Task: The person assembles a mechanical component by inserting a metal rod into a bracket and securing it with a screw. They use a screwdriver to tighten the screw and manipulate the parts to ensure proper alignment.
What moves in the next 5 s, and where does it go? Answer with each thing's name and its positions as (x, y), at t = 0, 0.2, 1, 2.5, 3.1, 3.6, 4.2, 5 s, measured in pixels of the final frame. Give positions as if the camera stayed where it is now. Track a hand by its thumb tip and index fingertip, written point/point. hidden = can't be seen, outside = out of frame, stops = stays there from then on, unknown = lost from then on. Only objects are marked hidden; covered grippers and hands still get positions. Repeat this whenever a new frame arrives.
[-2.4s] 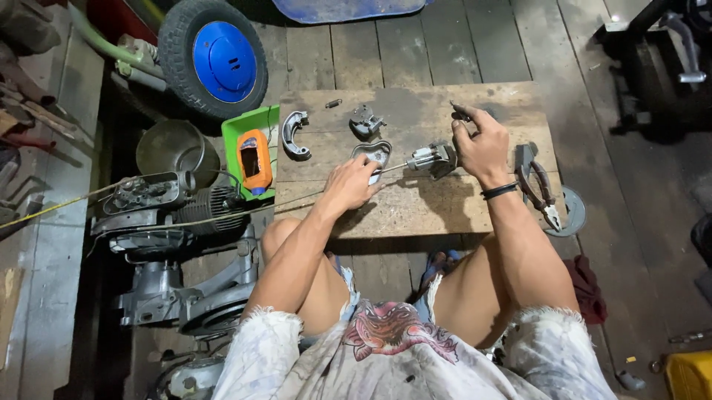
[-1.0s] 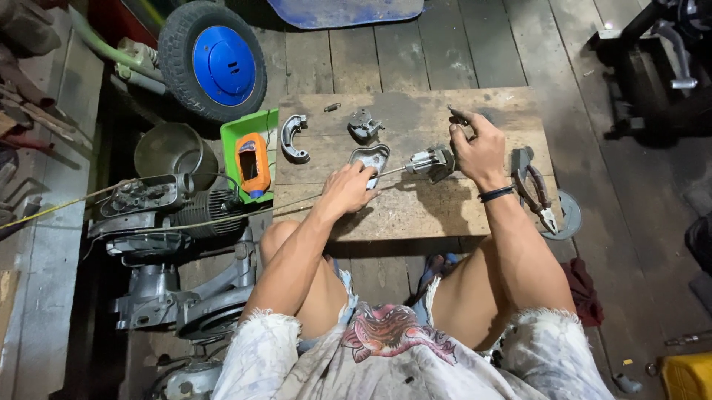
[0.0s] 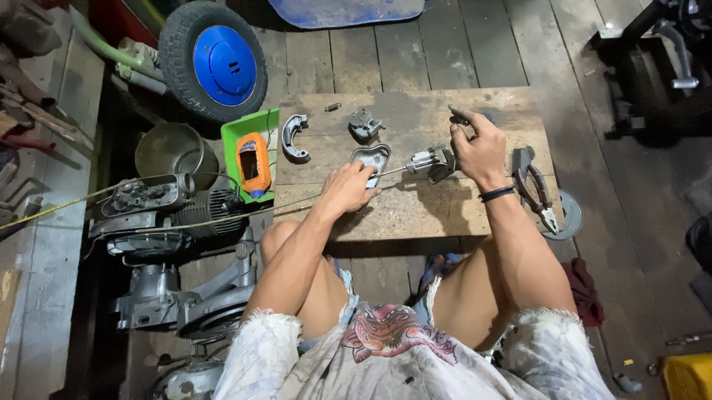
left hand: (378, 190)/(374, 175) (371, 184)/(367, 166) (359, 177)/(353, 161) (372, 191)/(369, 175) stops

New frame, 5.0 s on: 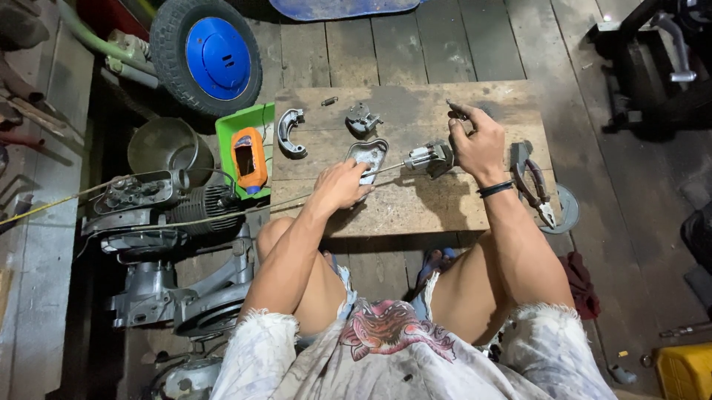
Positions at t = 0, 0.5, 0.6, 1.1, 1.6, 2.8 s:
metal bracket assembly with long rod: (427, 157) (428, 157) (428, 157) (428, 156) (428, 158) (411, 141)
small dark screwdriver: (458, 109) (458, 109) (458, 109) (459, 109) (459, 109) (474, 95)
left hand: (370, 187)/(368, 171) (370, 187)/(367, 171) (371, 187)/(367, 171) (372, 188)/(367, 171) (371, 187)/(368, 169) (407, 179)/(396, 172)
right hand: (452, 121)/(452, 106) (453, 121)/(452, 106) (453, 120)/(452, 105) (454, 121)/(453, 106) (454, 120)/(454, 105) (482, 108)/(475, 89)

